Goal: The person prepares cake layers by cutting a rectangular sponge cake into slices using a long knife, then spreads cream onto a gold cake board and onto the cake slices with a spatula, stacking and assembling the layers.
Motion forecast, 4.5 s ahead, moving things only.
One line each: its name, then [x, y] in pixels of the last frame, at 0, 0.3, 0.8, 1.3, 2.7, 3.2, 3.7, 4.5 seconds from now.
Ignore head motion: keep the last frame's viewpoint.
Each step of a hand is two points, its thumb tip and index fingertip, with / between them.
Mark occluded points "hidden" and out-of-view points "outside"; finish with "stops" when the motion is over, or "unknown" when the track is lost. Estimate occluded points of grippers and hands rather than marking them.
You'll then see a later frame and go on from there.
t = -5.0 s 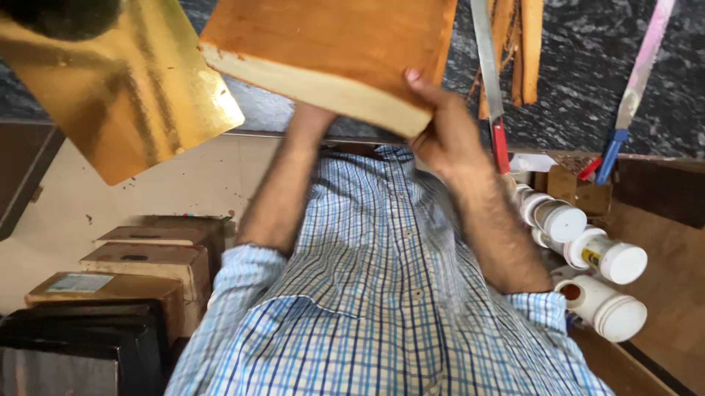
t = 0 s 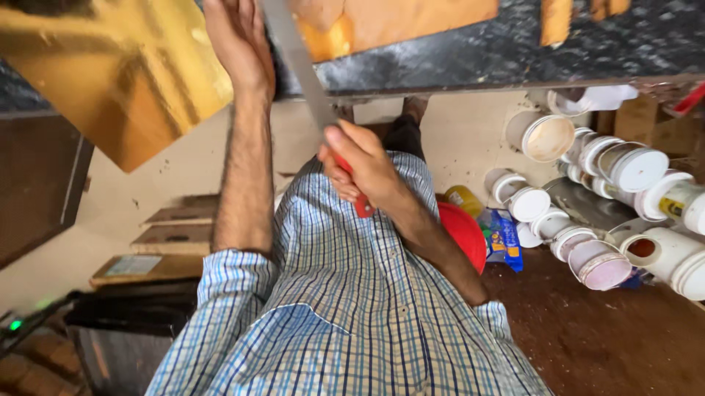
rectangular sponge cake: [386, 20] outside outside stops
long red-handled knife: [314, 99] [546, 35] outside stops
blue-handled spatula: hidden outside outside outside outside outside [440, 28] outside
small sponge crust piece: hidden hidden hidden [349, 38] [313, 59] [318, 64] [304, 90] [307, 71]
left hand: outside [330, 24]/outside [326, 43]/outside [377, 34]/outside [287, 66]/[293, 31] [295, 77]/[292, 45] [273, 110]/[279, 75] [269, 102]/[282, 56]
right hand: [341, 129]/[335, 151] [524, 117]/[515, 129] [647, 54]/[688, 27] outside [453, 3]/outside [469, 16]/outside [482, 44]/[465, 48] [444, 38]/[421, 1]

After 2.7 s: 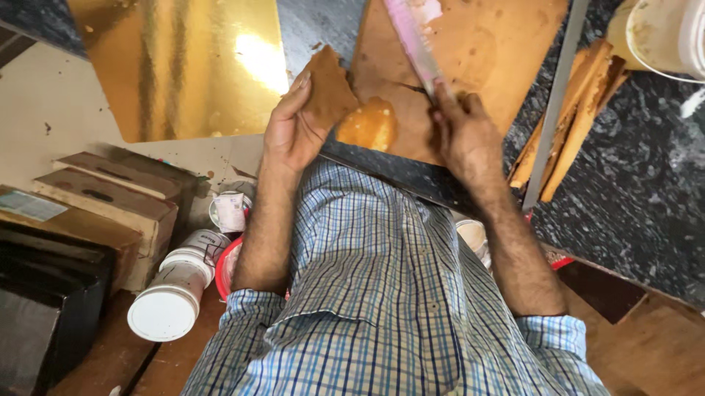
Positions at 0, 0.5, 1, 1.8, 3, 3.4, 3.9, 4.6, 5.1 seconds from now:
blue-handled spatula: [414, 49] [413, 57] [426, 118] [387, 63] [423, 63] [458, 48] [594, 207] [594, 190] [594, 190]
small sponge crust piece: [327, 88] [334, 96] [313, 113] [333, 102] [333, 111] [340, 112] [372, 117] [404, 123] [383, 11]
left hand: [304, 82]/[321, 57] [305, 94]/[314, 67] [272, 110]/[290, 84] [276, 104]/[305, 73] [289, 107]/[308, 71] [285, 109]/[308, 69] [315, 106]/[351, 84] [406, 102]/[404, 56] [357, 23]/outside
right hand: [448, 111]/[452, 77] [452, 124]/[446, 88] [453, 148]/[439, 144] [430, 130]/[426, 95] [480, 113]/[467, 84] [488, 101]/[478, 65] [549, 237]/[575, 226] [418, 121]/[427, 61] [400, 27]/[408, 13]

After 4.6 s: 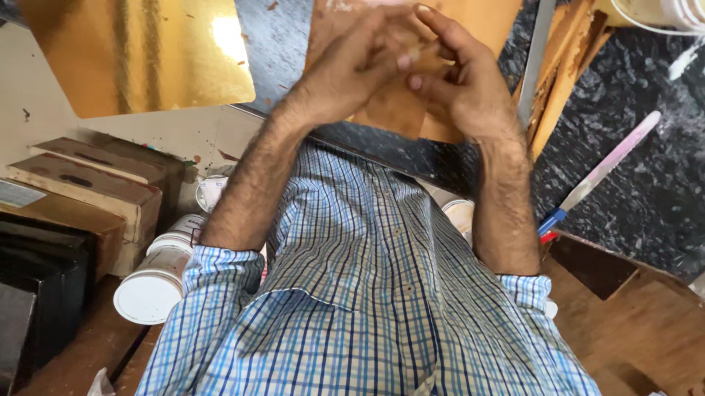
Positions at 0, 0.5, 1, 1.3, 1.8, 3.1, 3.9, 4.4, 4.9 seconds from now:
rectangular sponge cake: [419, 55] [419, 55] [419, 55] [419, 55] [436, 36] [428, 37] outside stops
gold cake board: [143, 53] [143, 53] [143, 53] [143, 53] [143, 53] outside [586, 114] [660, 120] [649, 125]
blue-handled spatula: [598, 174] [598, 174] [598, 174] [598, 174] [598, 174] [598, 174] outside [682, 146] [672, 124]
small sponge crust piece: [399, 82] outside outside outside outside hidden outside hidden hidden
left hand: [401, 60]/[400, 8] outside outside outside outside [84, 29]/[65, 23] [528, 160]/[530, 124] [635, 126]/[637, 76] [642, 112]/[644, 67]
right hand: [414, 84]/[425, 15] outside outside outside outside [497, 107]/[486, 111] outside [668, 174]/[666, 154] [639, 173]/[645, 144]

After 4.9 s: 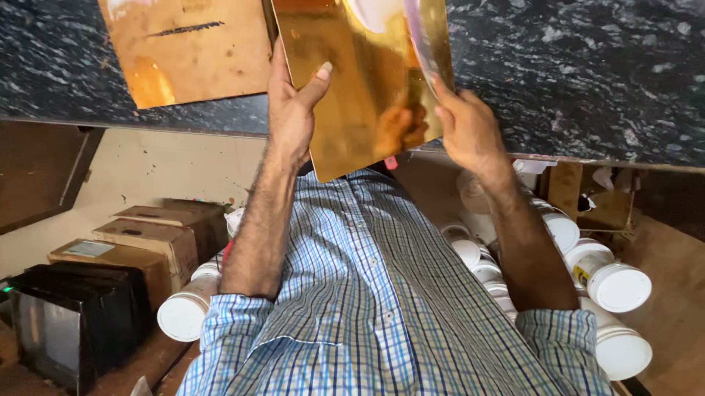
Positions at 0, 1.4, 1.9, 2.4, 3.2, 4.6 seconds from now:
rectangular sponge cake: [189, 42] [189, 42] [157, 70] [105, 61] [190, 81] [185, 115]
gold cake board: [363, 72] [297, 123] outside outside [5, 145] [98, 159]
blue-handled spatula: [423, 53] [610, 76] [559, 140] stops
left hand: [327, 66]/[306, 23] [207, 109]/[207, 71] outside outside outside [157, 153]/[136, 138]
right hand: [437, 116]/[430, 82] [571, 156]/[587, 125] [337, 55]/[334, 59] [311, 56]/[294, 61] [283, 40]/[288, 17] [208, 77]/[215, 17]

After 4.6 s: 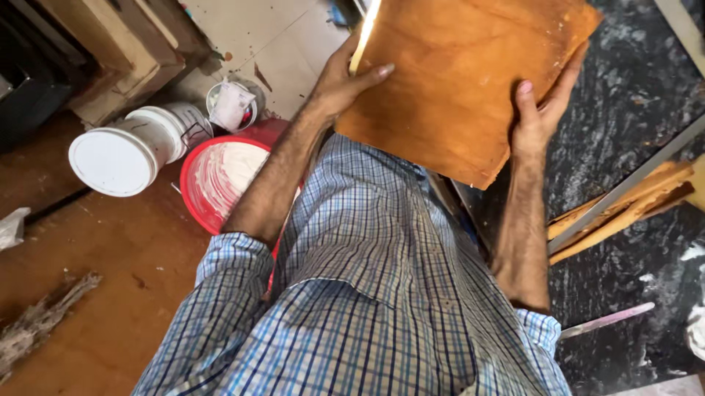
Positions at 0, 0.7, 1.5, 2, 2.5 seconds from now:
rectangular sponge cake: [460, 82] [459, 83] [507, 93] [512, 92] [493, 90]
gold cake board: [363, 38] [409, 17] outside hidden hidden
left hand: [387, 71]/[369, 22] [375, 122]/[373, 105] [428, 9]/outside [455, 51]/outside [491, 21]/outside
right hand: [520, 85]/[577, 46] [592, 172]/[621, 156] [579, 160]/[622, 148] [571, 137]/[617, 131] [530, 128]/[589, 132]

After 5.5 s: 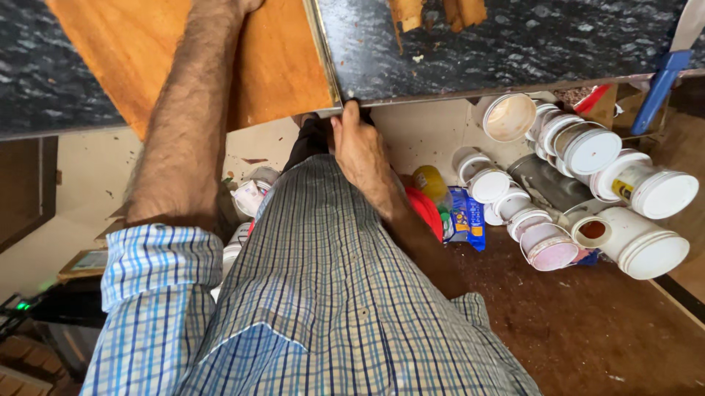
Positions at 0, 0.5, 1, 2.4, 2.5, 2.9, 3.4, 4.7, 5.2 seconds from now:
rectangular sponge cake: hidden [202, 34] [232, 46] [216, 23] [211, 39] [205, 51] [189, 54] outside outside
gold cake board: [324, 57] [324, 57] hidden [108, 53] [108, 56] [86, 47] [131, 130] hidden outside
long red-handled knife: [322, 55] outside hidden outside stops
right hand: [337, 129]/[350, 127] [384, 28]/outside unknown

